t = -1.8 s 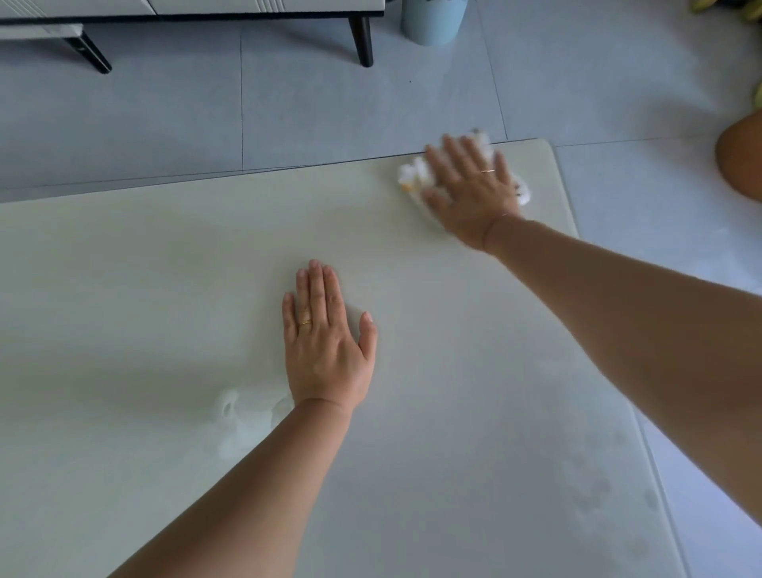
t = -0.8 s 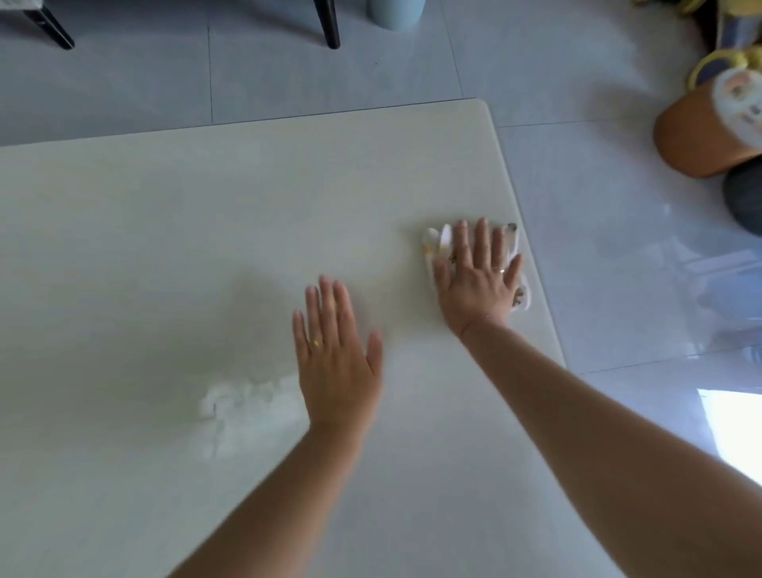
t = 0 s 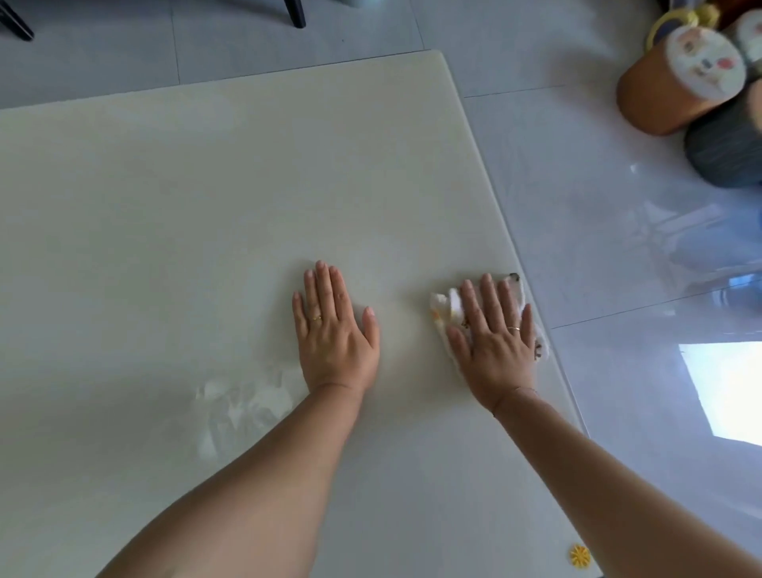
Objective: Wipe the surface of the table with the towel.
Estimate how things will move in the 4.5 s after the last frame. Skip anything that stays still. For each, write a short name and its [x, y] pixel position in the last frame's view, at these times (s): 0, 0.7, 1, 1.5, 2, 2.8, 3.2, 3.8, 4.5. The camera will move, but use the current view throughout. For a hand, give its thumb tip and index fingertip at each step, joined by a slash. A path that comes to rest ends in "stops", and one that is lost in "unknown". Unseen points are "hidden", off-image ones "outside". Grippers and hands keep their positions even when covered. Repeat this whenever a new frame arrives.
white patterned towel: [486, 319] [465, 483] [567, 509] [565, 527] [541, 378] [511, 341] [499, 312] [478, 247] [451, 166]
left hand: [364, 310]/[328, 273] [382, 354]/[339, 320] [434, 450]/[391, 410] [433, 449]/[391, 410] [431, 447]/[388, 410] [422, 310]/[390, 272] [419, 310]/[387, 273] [400, 210]/[372, 178] [403, 204]/[372, 178]
right hand: [456, 322]/[472, 280] [433, 517]/[423, 461] [529, 504]/[540, 452] [526, 540]/[523, 483] [501, 381]/[512, 335] [486, 368]/[470, 326] [467, 330]/[465, 284] [458, 275]/[442, 235] [427, 191]/[418, 151]

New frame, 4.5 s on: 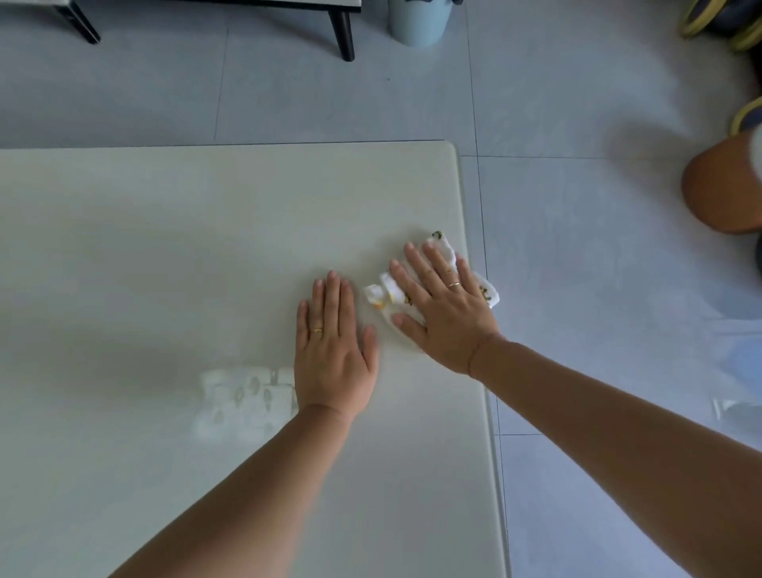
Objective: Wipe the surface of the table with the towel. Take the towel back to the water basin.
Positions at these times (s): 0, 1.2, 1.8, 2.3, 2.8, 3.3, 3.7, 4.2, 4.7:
white patterned towel: [431, 286] [456, 405] outside outside outside outside hidden hidden hidden
left hand: [364, 323]/[339, 282] [365, 337]/[339, 290] outside/[396, 568] outside outside outside unknown
right hand: [396, 311]/[398, 259] [415, 412]/[437, 361] outside/[454, 572] outside outside outside unknown

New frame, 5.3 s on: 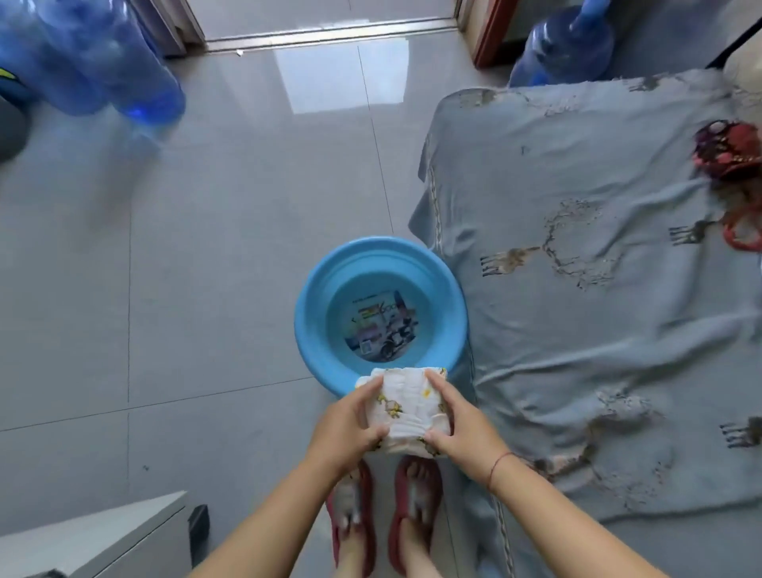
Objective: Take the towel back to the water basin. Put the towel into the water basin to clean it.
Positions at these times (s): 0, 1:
white patterned towel: [405, 410] [397, 395]
right hand: [429, 432]/[427, 370] [410, 414]/[406, 376]

